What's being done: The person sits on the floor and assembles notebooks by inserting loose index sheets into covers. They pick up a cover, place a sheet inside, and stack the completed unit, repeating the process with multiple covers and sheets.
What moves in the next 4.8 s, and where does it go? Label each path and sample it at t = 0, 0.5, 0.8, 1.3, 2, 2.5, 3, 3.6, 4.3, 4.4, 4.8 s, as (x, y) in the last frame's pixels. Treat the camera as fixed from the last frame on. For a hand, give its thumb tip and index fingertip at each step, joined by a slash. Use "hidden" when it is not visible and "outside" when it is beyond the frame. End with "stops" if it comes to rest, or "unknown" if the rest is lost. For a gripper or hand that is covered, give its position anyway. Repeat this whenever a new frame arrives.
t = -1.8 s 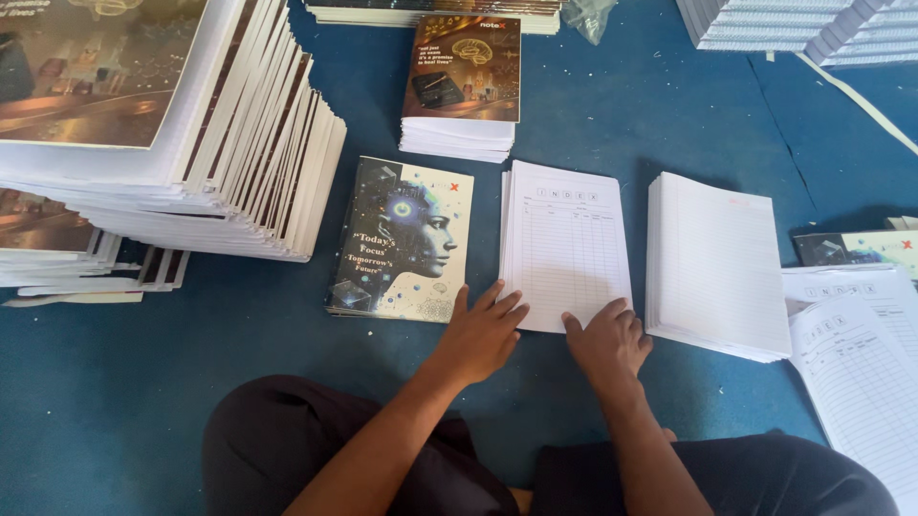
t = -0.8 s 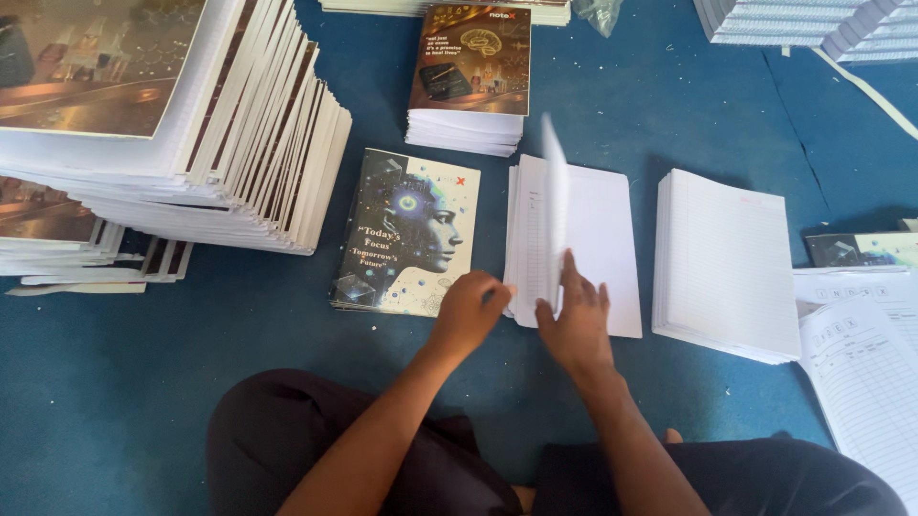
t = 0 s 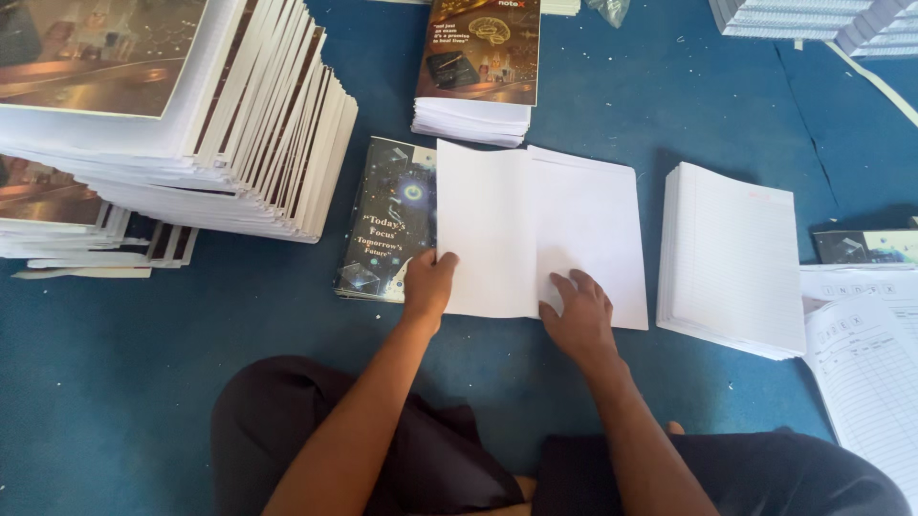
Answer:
bundle of ruled pages: (737, 258) (737, 258) (737, 258) (736, 255) (714, 264) (693, 261) (690, 253) (668, 216) (616, 226) (611, 225) (601, 229)
left hand: (457, 258)/(459, 260) (428, 255)/(411, 243) (431, 255)/(413, 233) (456, 262)/(452, 249) (579, 286)/(584, 293) (636, 284)/(639, 295) (630, 296)/(637, 290) (592, 270)/(596, 267) (465, 277)/(436, 264) (474, 281)/(444, 271) (510, 291)/(488, 279)
right hand: (543, 306)/(557, 274) (551, 303)/(563, 276) (636, 279)/(652, 262) (666, 300)/(690, 279) (641, 298)/(660, 288) (647, 296)/(657, 283) (722, 277)/(751, 302) (702, 257)/(701, 242) (651, 266)/(659, 249) (643, 263)/(649, 245) (633, 268)/(641, 253)

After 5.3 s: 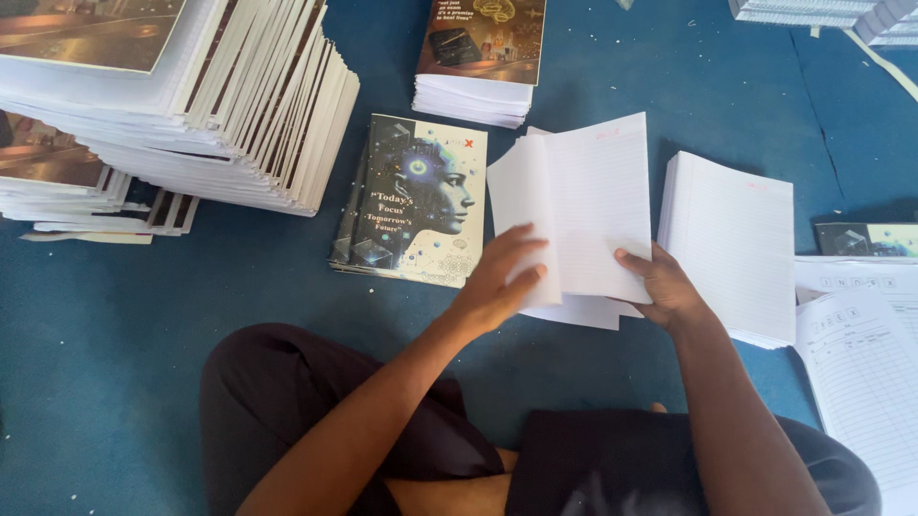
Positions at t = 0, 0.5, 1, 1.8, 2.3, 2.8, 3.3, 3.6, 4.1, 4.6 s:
folded index sheet: (528, 218) (538, 224) (572, 217) (545, 210) (542, 208) (538, 208) (537, 211) (535, 212) (529, 217) (524, 218)
left hand: (537, 274)/(540, 247) (507, 249)/(507, 222) (496, 241)/(473, 213) (475, 224)/(471, 196) (471, 218)/(471, 186) (473, 218)/(474, 188) (473, 220)/(486, 218) (479, 220)/(490, 219) (482, 220)/(491, 217) (483, 216)/(500, 209)
right hand: (614, 249)/(624, 242) (608, 250)/(619, 243) (614, 235)/(604, 240) (594, 239)/(583, 242) (586, 255)/(580, 240) (588, 253)/(578, 242) (589, 254)/(576, 242) (579, 261)/(574, 246) (570, 254)/(564, 261) (619, 224)/(572, 256)

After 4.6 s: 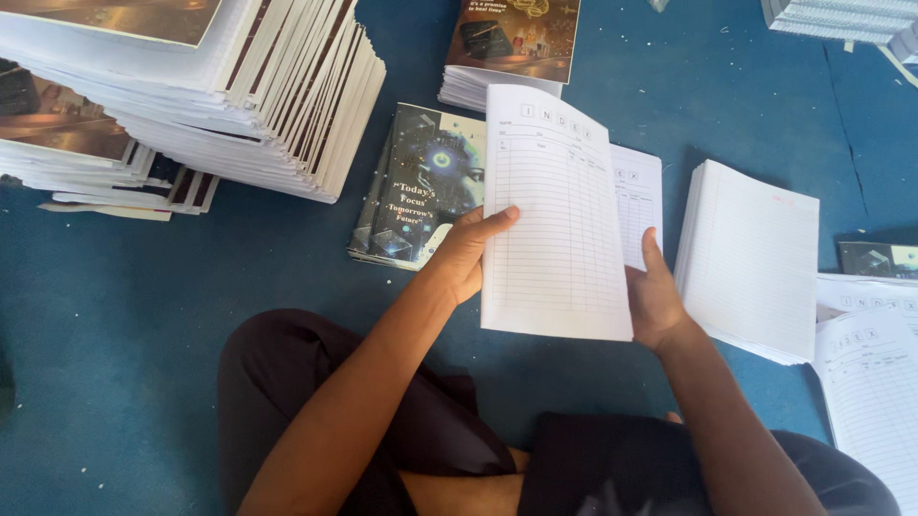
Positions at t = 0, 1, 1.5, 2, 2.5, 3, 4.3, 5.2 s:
folded index sheet: (554, 215) (572, 235) (596, 233) (597, 237) (605, 233) (573, 224) (563, 177) hidden
blue robot-face notebook cover: (430, 185) (430, 185) (441, 190) (441, 202) (434, 201) (427, 184) (453, 196) (490, 221)
left hand: (515, 211)/(529, 204) (517, 228)/(520, 234) (442, 289)/(448, 231) (427, 271)/(438, 255) (431, 236)/(425, 238) (434, 213)/(420, 223) (385, 191)/(382, 163) (414, 195)/(419, 169)
right hand: (650, 226)/(596, 256) (604, 261)/(612, 241) (625, 258)/(636, 238) (625, 259)/(634, 243) (632, 256)/(642, 237) (590, 250)/(601, 235) (533, 243)/(532, 218) (540, 255)/(540, 229)

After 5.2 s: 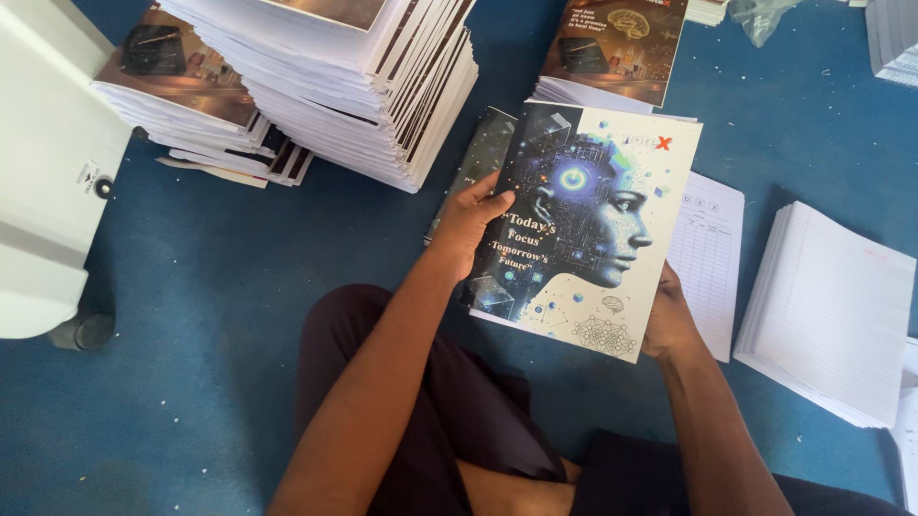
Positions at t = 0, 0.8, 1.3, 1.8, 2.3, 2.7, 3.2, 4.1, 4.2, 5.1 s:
blue robot-face notebook cover: (585, 229) (595, 230) (593, 236) (591, 213) (588, 215) (574, 199) (574, 173) outside outside (621, 8)
left hand: (512, 196)/(516, 172) (525, 202)/(524, 175) (532, 208)/(540, 200) (525, 195)/(529, 179) (531, 200)/(531, 185) (525, 199)/(512, 166) (514, 176)/(508, 157) (497, 149)/(523, 173) (503, 147)/(527, 173) (524, 151)/(535, 170)
right hand: (623, 270)/(624, 245) (644, 268)/(636, 263) (636, 284)/(631, 268) (641, 265)/(640, 242) (627, 269)/(635, 243) (613, 278)/(605, 264) (615, 270)/(610, 253) (684, 79)/(678, 70) (681, 75)/(677, 66) (647, 83)/(645, 81)

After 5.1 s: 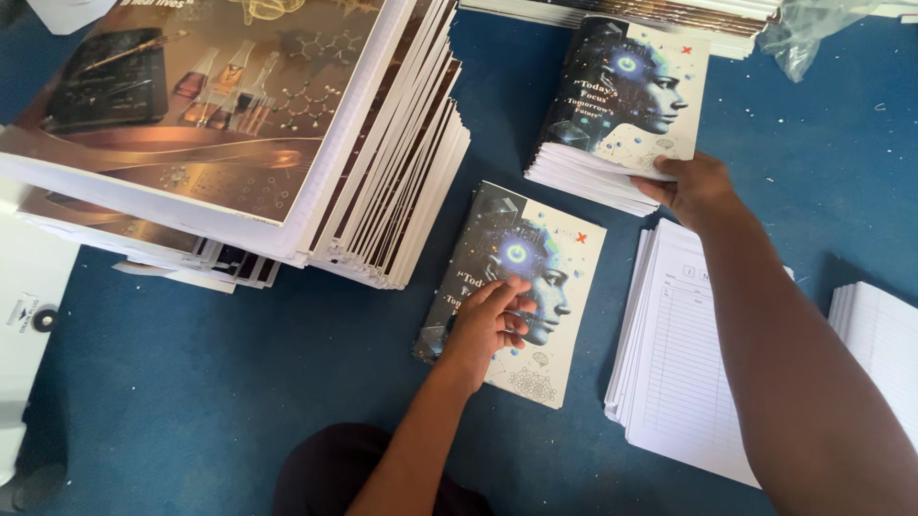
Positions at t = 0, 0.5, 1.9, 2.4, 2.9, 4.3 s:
blue robot-face notebook cover: (627, 97) (622, 96) (644, 119) stops
folded index sheet: (699, 353) (699, 353) (699, 353) (699, 353) (708, 347) (653, 335)
left hand: (515, 283)/(531, 290) (524, 293)/(533, 301) (600, 392)/(609, 360) (605, 463)/(662, 430) (606, 467)/(657, 433) (572, 380)/(568, 369)
right hand: (661, 159)/(657, 151) (645, 172)/(688, 163) (712, 449)/(759, 447) (695, 448)/(798, 453) (691, 452)/(788, 442) (706, 444)/(698, 410)

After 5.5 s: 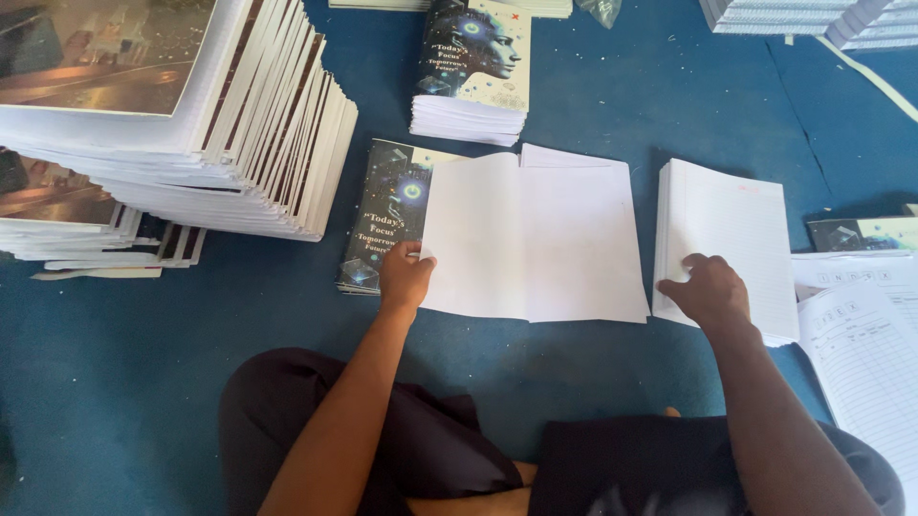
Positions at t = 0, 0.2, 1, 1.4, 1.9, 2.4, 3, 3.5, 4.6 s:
folded index sheet: (524, 238) (523, 239) (523, 237) (521, 238) (519, 239) (516, 240) (538, 236) (555, 245) (537, 249)
bundle of ruled pages: (730, 249) (728, 250) (713, 249) (700, 260) (700, 255) (664, 225) (603, 236) (622, 214) hidden
left hand: (433, 260)/(424, 247) (433, 260)/(424, 248) (432, 258)/(431, 251) (426, 254)/(426, 247) (424, 252)/(425, 246) (425, 243)/(431, 239) (502, 278)/(524, 267) (484, 263)/(462, 239) (471, 253)/(460, 227)
right hand: (660, 288)/(686, 267) (662, 290)/(685, 270) (707, 268)/(754, 282) (701, 281)/(759, 283) (726, 268)/(747, 278) (699, 241)/(708, 229) (620, 250)/(629, 235) (598, 248)/(605, 245) (572, 255)/(568, 240)

